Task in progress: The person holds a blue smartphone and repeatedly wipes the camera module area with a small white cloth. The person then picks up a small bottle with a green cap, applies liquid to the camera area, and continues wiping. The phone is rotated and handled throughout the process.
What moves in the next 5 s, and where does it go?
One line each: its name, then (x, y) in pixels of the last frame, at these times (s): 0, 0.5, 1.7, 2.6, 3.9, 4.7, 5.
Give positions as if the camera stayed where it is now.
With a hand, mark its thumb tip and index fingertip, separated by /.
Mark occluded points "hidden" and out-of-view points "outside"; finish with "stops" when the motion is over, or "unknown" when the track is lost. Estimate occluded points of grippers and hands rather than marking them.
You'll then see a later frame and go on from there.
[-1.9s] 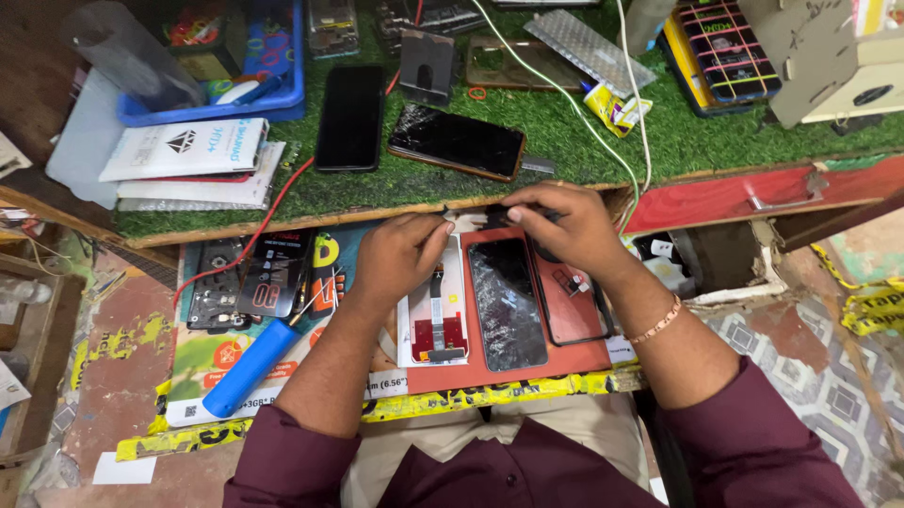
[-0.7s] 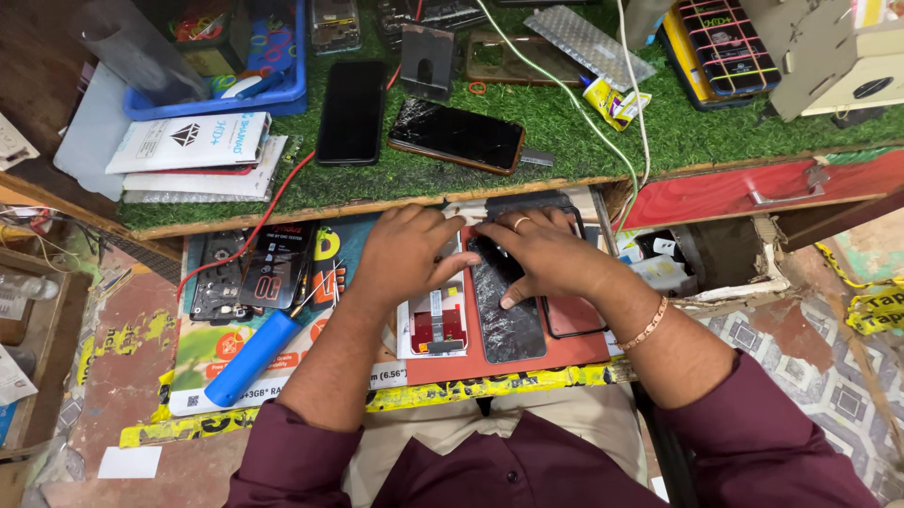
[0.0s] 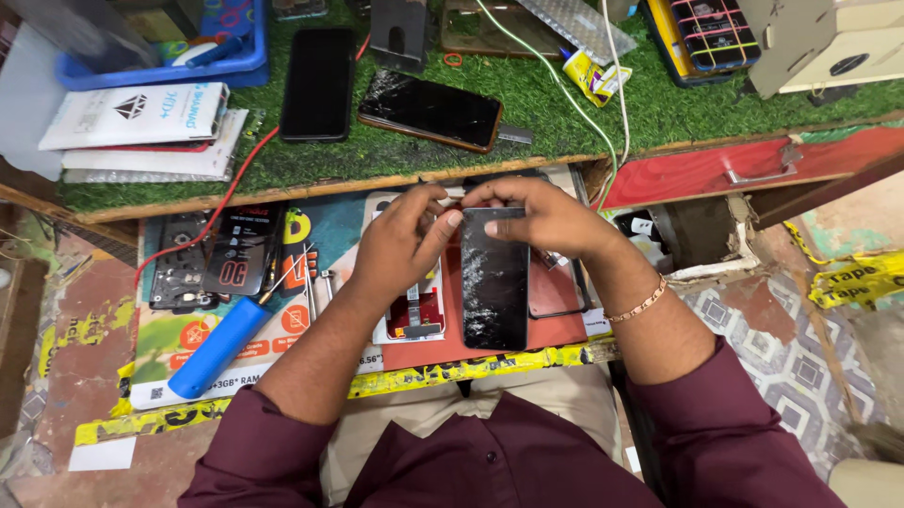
blue smartphone with round camera module: (494, 278) (474, 261) (449, 273) (447, 270) (456, 274) stops
thin metal pry blade: (516, 135) (516, 135) (484, 163) (469, 194) (474, 208) (486, 218) (490, 218)
left hand: (455, 219)/(442, 195) (490, 273)/(463, 187) (399, 217)/(481, 191) (407, 222)/(472, 189) (419, 236)/(478, 197) (434, 235)/(484, 204) (437, 232)/(489, 207)
right hand: (488, 233)/(466, 205) (523, 152)/(482, 171) (492, 171)/(493, 150) (487, 204)/(479, 192) (502, 219)/(481, 201) (508, 210)/(496, 206) (501, 211)/(497, 207)

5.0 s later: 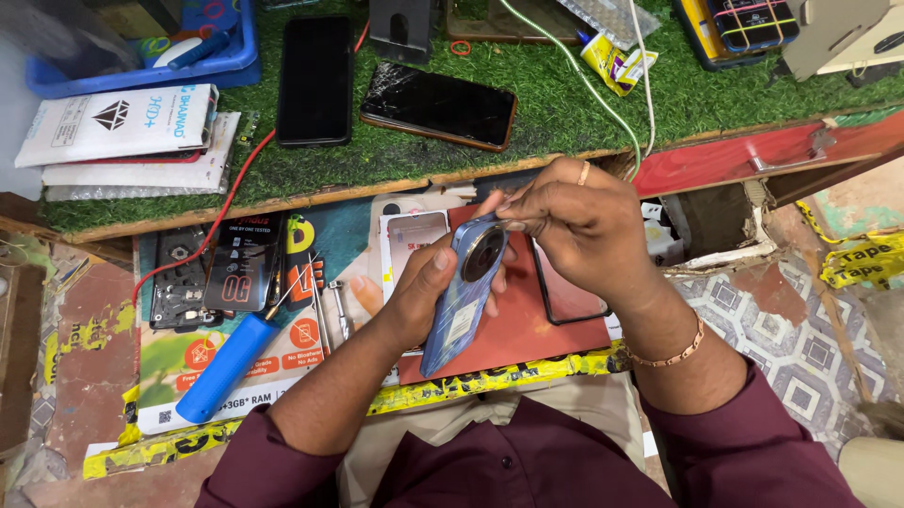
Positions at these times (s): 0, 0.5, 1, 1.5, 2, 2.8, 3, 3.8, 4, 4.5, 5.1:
thin metal pry blade: (501, 224) hidden hidden hidden hidden (488, 206) (486, 204) (478, 203) (478, 205) hidden hidden
left hand: (441, 247)/(498, 205) (442, 250)/(496, 207) (447, 255)/(504, 220) (448, 253)/(509, 240) (452, 252)/(503, 267) (420, 222)/(485, 185) (420, 222)/(487, 185) (420, 219)/(484, 183) (422, 220)/(483, 184) (433, 247)/(487, 190) (447, 254)/(493, 199)
right hand: (514, 215)/(510, 213) (515, 218)/(519, 214) (517, 224)/(523, 219) (515, 224)/(517, 217) (515, 228)/(515, 218) (499, 204)/(501, 198) (498, 202)/(503, 199) (490, 208)/(491, 197) (491, 208)/(491, 197) (504, 216)/(492, 207) (522, 220)/(504, 216)

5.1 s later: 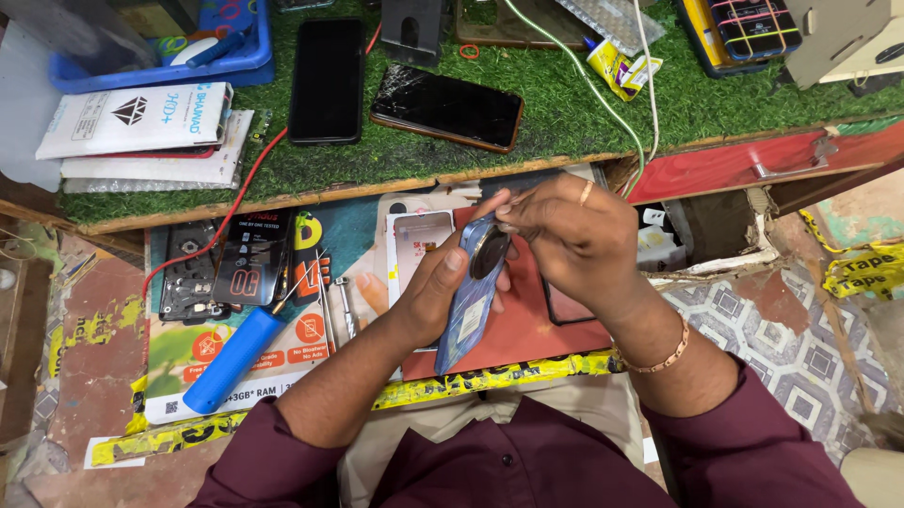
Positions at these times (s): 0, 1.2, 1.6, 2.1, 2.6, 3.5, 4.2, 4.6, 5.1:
blue smartphone with round camera module: (473, 292) (467, 295) (463, 295) (466, 298) (466, 293) (457, 267) (431, 224) (441, 236) (441, 240)
thin metal pry blade: hidden hidden hidden hidden (484, 207) hidden (500, 190) (483, 203) (480, 208)
left hand: (455, 252)/(500, 200) (467, 258)/(507, 205) (469, 259)/(505, 211) (468, 256)/(510, 232) (443, 228)/(493, 193) (364, 185)/(483, 195) (289, 233)/(395, 147) (315, 231)/(423, 162) (316, 236)/(428, 174)
right hand: (528, 221)/(511, 216) (516, 228)/(518, 219) (521, 227)/(516, 218) (521, 228)/(515, 218) (504, 215)/(501, 205) (515, 208)/(512, 202) (516, 198)/(511, 189) (495, 216)/(495, 191) (494, 221)/(496, 200)

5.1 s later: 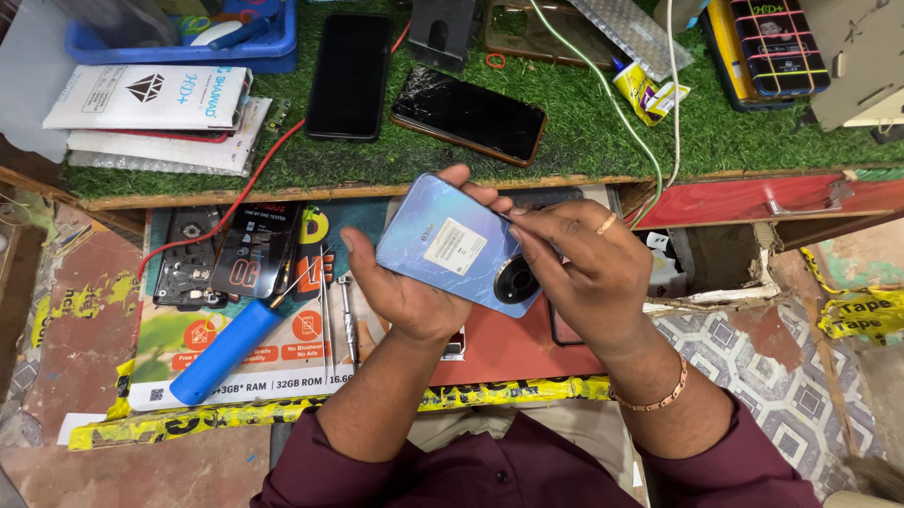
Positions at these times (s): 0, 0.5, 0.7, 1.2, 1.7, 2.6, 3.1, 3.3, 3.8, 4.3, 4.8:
blue smartphone with round camera module: (462, 246) (462, 245) (463, 244) (460, 244) (467, 243) (468, 259) (480, 242) (475, 240) (474, 238) (482, 236) (482, 243)
thin metal pry blade: (506, 217) (509, 218) (508, 217) (507, 217) (511, 217) (500, 224) (513, 203) (513, 202) (511, 201) (512, 194) (518, 193)
left hand: (335, 230)/(455, 177) (336, 231)/(458, 178) (337, 231)/(458, 177) (332, 233)/(451, 168) (345, 210)/(463, 164) (371, 220)/(459, 185) (378, 193)/(476, 159) (371, 188)/(475, 158) (370, 191)/(475, 157) (382, 189)/(482, 159) (377, 183)/(490, 162)
right hand: (518, 231)/(524, 211) (520, 232)/(526, 214) (519, 230)/(527, 213) (522, 237)/(525, 217) (524, 230)/(523, 213) (511, 240)/(509, 222) (521, 218)/(520, 202) (524, 215)/(523, 204) (521, 211)/(519, 195) (522, 206)/(521, 192) (535, 197)/(531, 183)

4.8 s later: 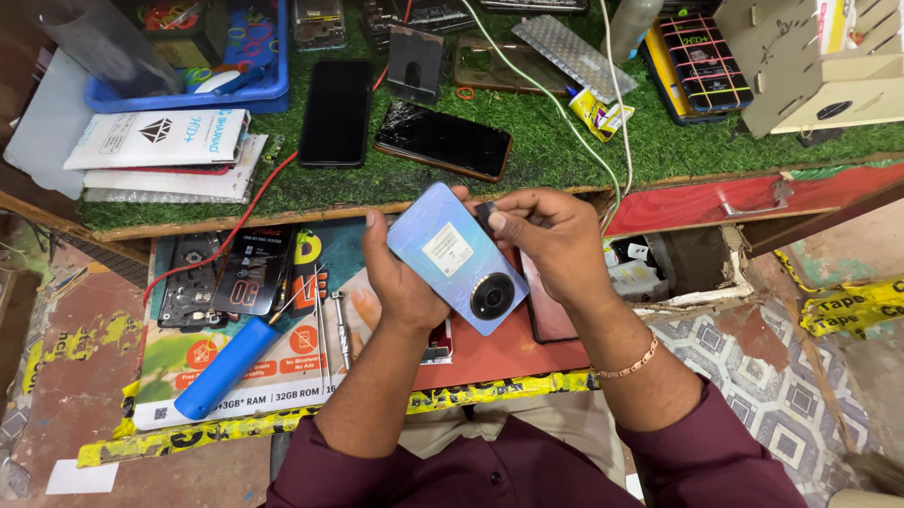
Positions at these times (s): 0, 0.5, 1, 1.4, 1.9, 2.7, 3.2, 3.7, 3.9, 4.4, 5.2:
blue smartphone with round camera module: (456, 258) (454, 256) (454, 255) (448, 252) (449, 253) (453, 255) (459, 247) (446, 251) (434, 246) (446, 253) (445, 258)
thin metal pry blade: (484, 216) (482, 218) (482, 217) (474, 217) (473, 219) (480, 221) (485, 212) (477, 215) (466, 212) (478, 218) (477, 222)
left hand: (366, 212)/(459, 191) (362, 213)/(451, 188) (362, 213)/(449, 187) (352, 218)/(439, 187) (358, 221)/(437, 190) (371, 220)/(450, 193) (380, 210)/(458, 184) (369, 208)/(453, 187) (357, 209)/(440, 184) (371, 210)/(457, 193) (371, 210)/(459, 196)
right hand: (498, 218)/(495, 207) (496, 222)/(495, 213) (495, 221)/(493, 212) (484, 228)/(483, 207) (485, 233)/(487, 215) (489, 234)/(492, 221) (497, 227)/(502, 219) (480, 223)/(480, 218) (470, 225)/(475, 214) (485, 228)/(485, 225) (483, 232)/(481, 227)

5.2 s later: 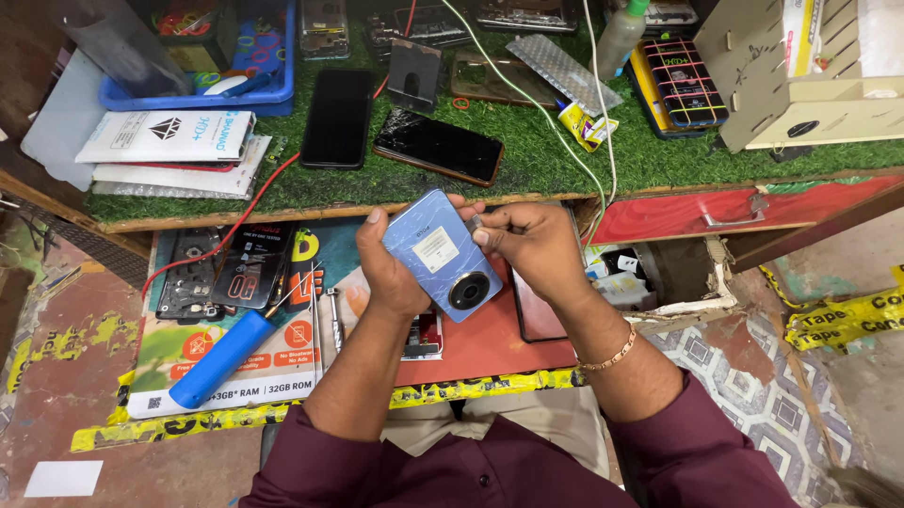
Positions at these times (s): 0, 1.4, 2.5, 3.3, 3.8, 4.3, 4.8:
thin metal pry blade: (473, 224) (473, 222) (457, 205) (469, 212) (468, 214) stops
squeeze bottle with green cap: (619, 41) (619, 41) (617, 15) (685, 44) (513, 173) (525, 164) (521, 157)
left hand: (374, 208)/(457, 199) (376, 201)/(456, 194) (355, 189)/(427, 175) (371, 191)/(441, 181) (371, 191)/(442, 185) (372, 193)/(441, 186) (377, 195)/(444, 191)
right hand: (478, 233)/(476, 229) (477, 231)/(474, 223) (587, 46)/(629, 7) (636, 145)/outside (538, 180)/(521, 136) (514, 174)/(500, 159) (522, 153)/(505, 141)

